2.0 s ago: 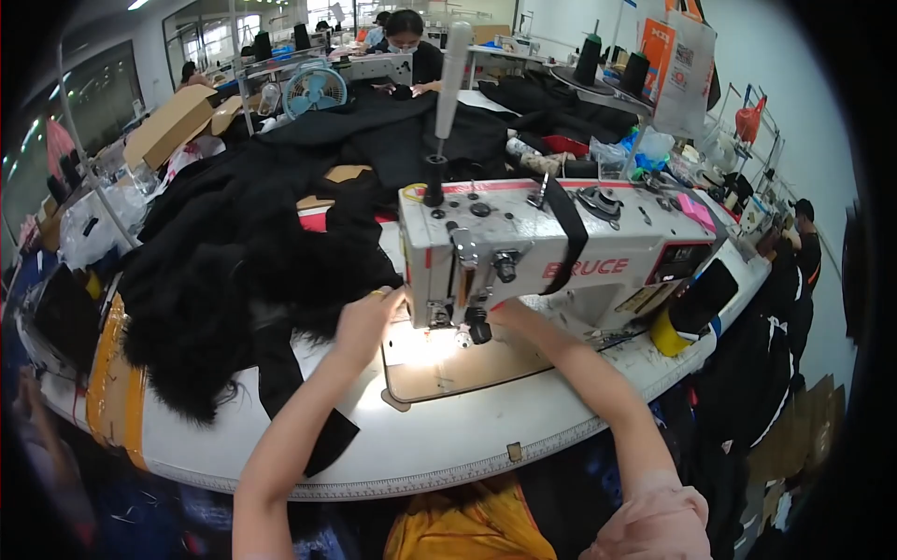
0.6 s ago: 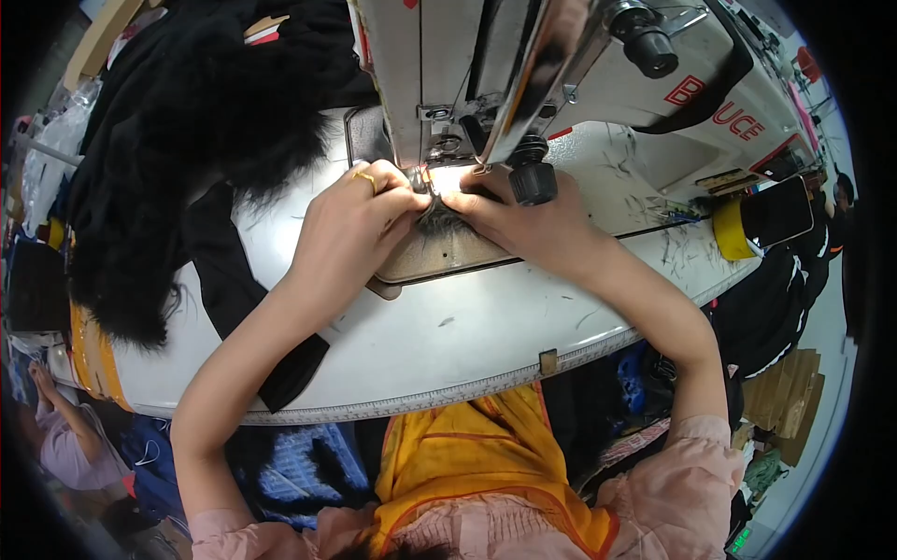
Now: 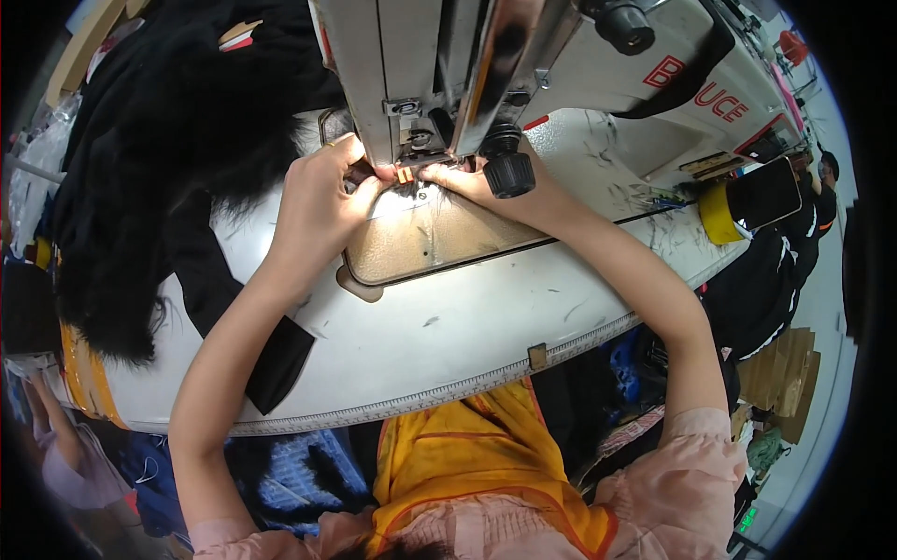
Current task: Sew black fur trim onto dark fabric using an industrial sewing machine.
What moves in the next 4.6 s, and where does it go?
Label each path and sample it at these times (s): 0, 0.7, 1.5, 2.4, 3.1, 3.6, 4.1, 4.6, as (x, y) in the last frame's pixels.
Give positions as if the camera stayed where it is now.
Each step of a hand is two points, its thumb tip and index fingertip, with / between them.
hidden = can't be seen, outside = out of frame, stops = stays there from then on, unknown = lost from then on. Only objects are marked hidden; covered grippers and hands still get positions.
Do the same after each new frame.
black fur trim cuff: (399, 174) (399, 222) (401, 296) (379, 329) (366, 389) (377, 361) (363, 313) (343, 148)
black sheer fabric sleeve: (301, 84) (280, 102) (308, 179) (296, 154) (322, 218) (286, 197) (300, 193) (280, 93)
left hand: (383, 177)/(383, 165) (219, 206)/(213, 178) (361, 359)/(383, 309) (301, 385)/(296, 359) (381, 388)/(377, 356) (358, 376)/(339, 326) (351, 366)/(336, 333) (312, 186)/(324, 171)
right hand: (439, 177)/(469, 173) (470, 145)/(473, 132) (466, 342)/(451, 319) (434, 310)/(430, 308) (439, 370)/(425, 353) (440, 397)/(407, 372) (435, 354)/(411, 332) (498, 153)/(498, 146)

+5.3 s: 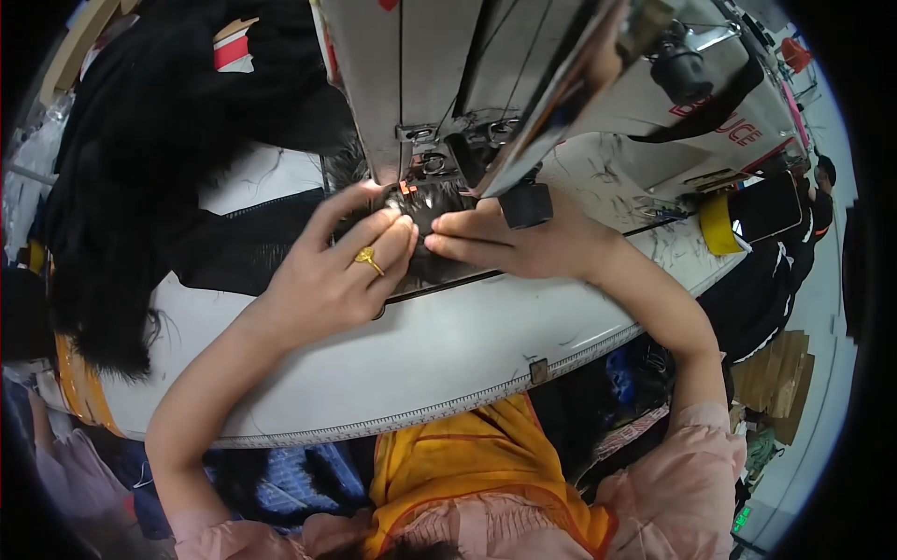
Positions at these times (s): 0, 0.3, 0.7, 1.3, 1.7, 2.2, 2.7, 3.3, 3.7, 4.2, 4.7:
black fur trim cuff: (416, 224) (423, 220) (414, 222) (419, 217) (415, 220) (407, 195) (406, 203) (407, 212) (403, 215) (409, 211) (405, 223)
left hand: (385, 254)/(404, 236) (382, 254)/(408, 223) (364, 240)/(392, 200) (372, 236)/(395, 197) (380, 234)/(386, 201) (364, 200)/(363, 186) (357, 214)/(364, 179) (360, 247)/(387, 228) (353, 216)/(386, 201) (352, 214)/(388, 193) (344, 220)/(371, 207)
right hand: (477, 244)/(452, 236) (486, 226)/(433, 218) (479, 222)/(428, 204) (491, 223)/(445, 201) (474, 216)/(446, 198) (466, 200)/(454, 171) (468, 193)/(449, 168) (457, 214)/(440, 204) (478, 207)/(482, 204) (476, 200)/(484, 197) (465, 205)/(440, 201)

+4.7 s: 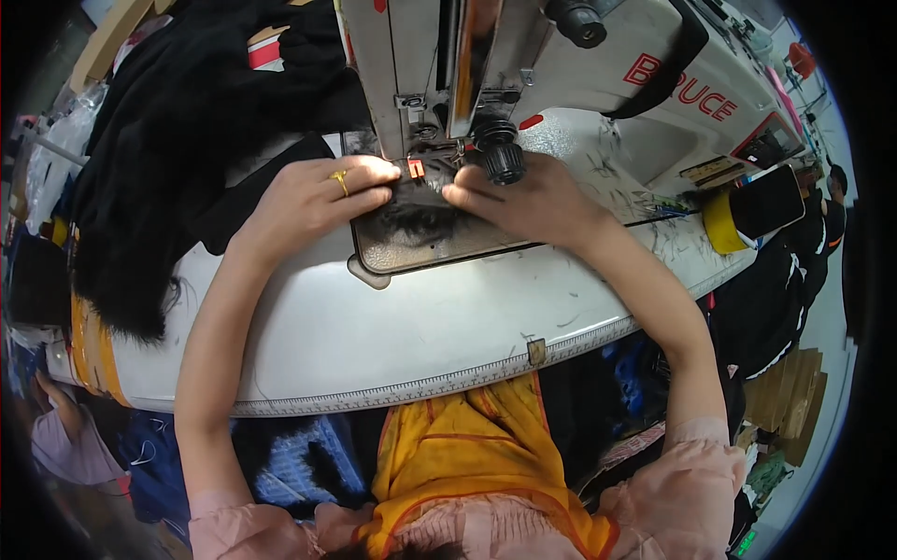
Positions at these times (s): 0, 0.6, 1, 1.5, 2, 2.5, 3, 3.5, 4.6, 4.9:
black fur trim cuff: (418, 207) (424, 208) (423, 200) (451, 235) (424, 184) (427, 201) (434, 205) (427, 235) (416, 210) (415, 209)
left hand: (363, 202)/(388, 190) (368, 194)/(381, 186) (374, 201)/(388, 184) (419, 262)/(425, 229) (360, 186)/(379, 171) (367, 197)/(395, 183) (374, 206)/(399, 191) (386, 233)/(412, 211) (359, 208)/(394, 190) (363, 207)/(396, 191)
right hand: (474, 195)/(450, 189) (467, 193)/(443, 188) (474, 189)/(435, 173) (494, 237)/(472, 225) (492, 197)/(488, 187) (465, 189)/(449, 172) (478, 202)/(471, 187) (469, 223)/(445, 206) (475, 207)/(451, 196) (456, 203)/(449, 188)

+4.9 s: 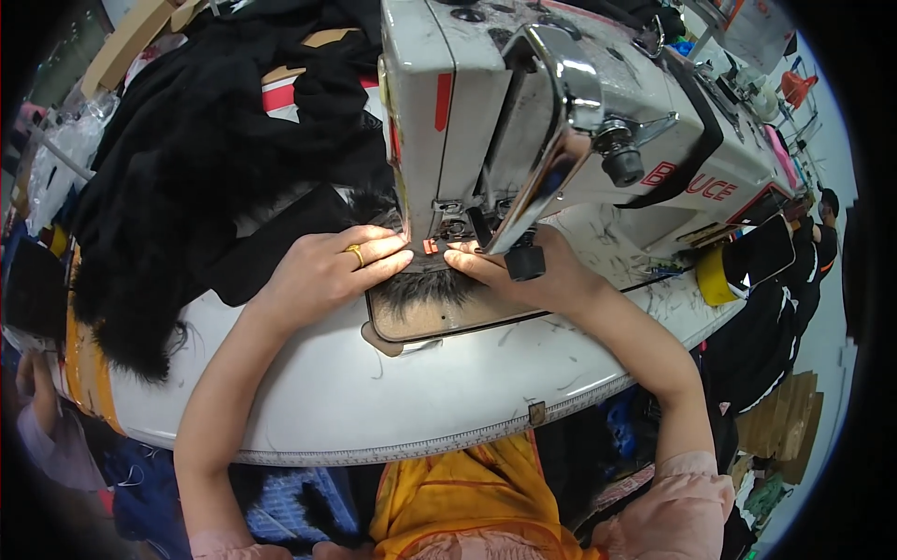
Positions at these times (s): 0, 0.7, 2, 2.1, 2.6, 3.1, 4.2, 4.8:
black fur trim cuff: (425, 274) (429, 289) (434, 281) (437, 281) (400, 237) (353, 148) (246, 174) (246, 174)
black sheer fabric sleeve: (343, 157) (337, 163) (337, 158) (336, 155) (338, 150) (320, 103) (331, 143) (331, 143)
black sheer fabric sleeve: (266, 245) (266, 245) (266, 245) (266, 245) (266, 245) (266, 245) (248, 306) (303, 361)
left hand: (374, 270)/(407, 257) (383, 268)/(406, 261) (397, 279)/(408, 260) (398, 279)/(409, 260) (361, 229)/(377, 215) (327, 157)/(327, 151) (319, 356)/(335, 313) (371, 457)/(397, 446)
right hand: (463, 269)/(457, 254) (481, 277)/(465, 265) (479, 264)/(439, 253) (477, 265)/(436, 254) (482, 245)/(486, 240) (476, 195)/(484, 196) (602, 257)/(605, 240) (611, 259)/(613, 244)

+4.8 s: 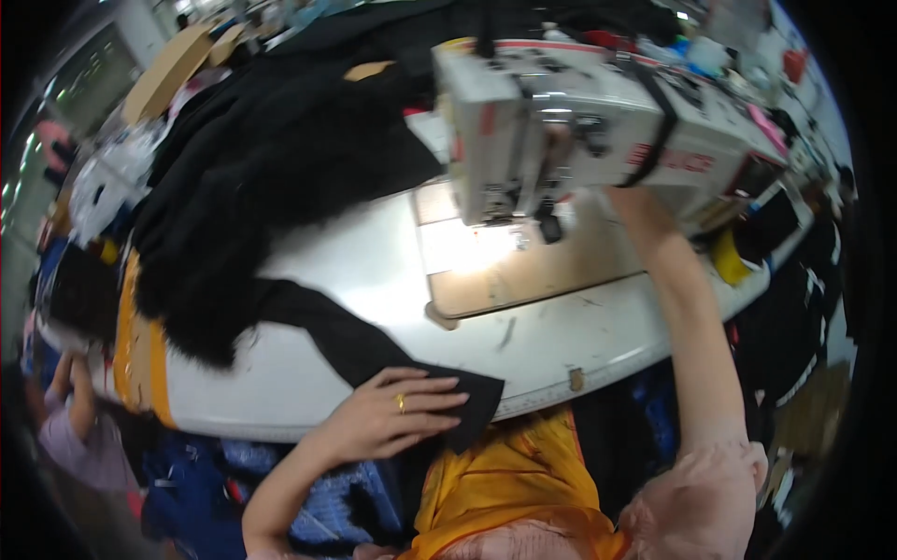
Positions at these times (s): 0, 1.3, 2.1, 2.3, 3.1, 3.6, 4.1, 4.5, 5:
black fur trim cuff: hidden (488, 241) (493, 263) (483, 256) (482, 259) (476, 247) (451, 233) (471, 182) (523, 194)
black sheer fabric sleeve: (367, 350) (253, 375) (253, 375) (253, 375) (253, 375) (253, 375) (253, 375) (267, 412) (467, 336)
left hand: (428, 432)/(453, 421) (464, 283)/(471, 260) (464, 259)/(473, 245) (464, 261)/(470, 242) (464, 266)/(459, 252) (464, 251)/(463, 238) (460, 239)/(449, 234) (293, 371)/(289, 332) (409, 211)/(397, 184)
right hand: (639, 255)/(639, 242) (548, 245)/(533, 237) (523, 277)/(510, 264) (502, 275)/(502, 246) (490, 270)/(501, 243) (508, 253)/(528, 248) (498, 237)/(513, 228) (541, 210)/(544, 197) (577, 202)/(580, 190)

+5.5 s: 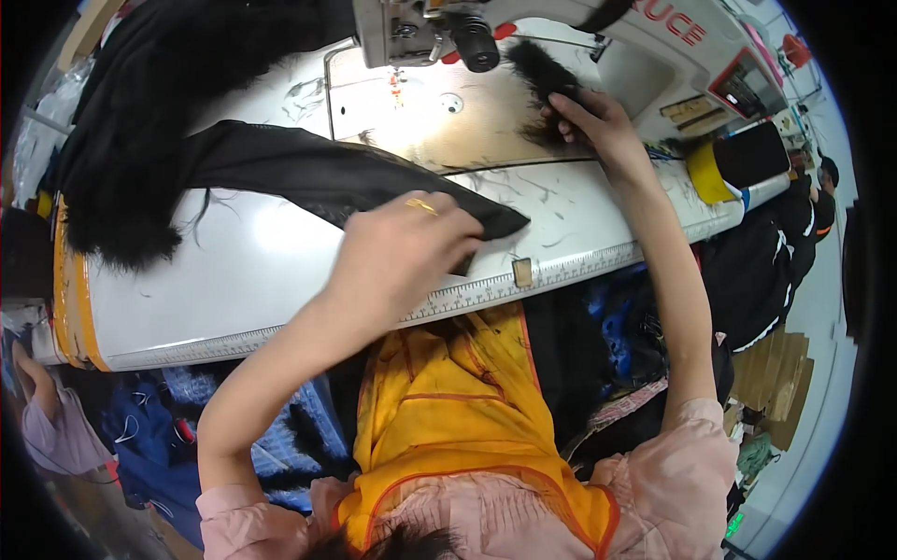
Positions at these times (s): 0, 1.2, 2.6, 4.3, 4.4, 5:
black fur trim cuff: (544, 87) (381, 251) (357, 282) (328, 218) (331, 218) (344, 57)
black sheer fabric sleeve: (350, 179) (320, 176) (251, 209) (233, 174) (237, 165) (246, 91)
left hand: (471, 249)/(465, 227) (342, 298)/(353, 270) (377, 276)/(382, 246) (301, 302)/(305, 282) (306, 297)/(310, 281) (356, 96)/(355, 82)
right hand: (554, 99)/(546, 107) (414, 318)/(404, 300) (396, 277)/(373, 227) (374, 224)/(343, 197) (362, 186)/(336, 159) (459, 97)/(452, 90)

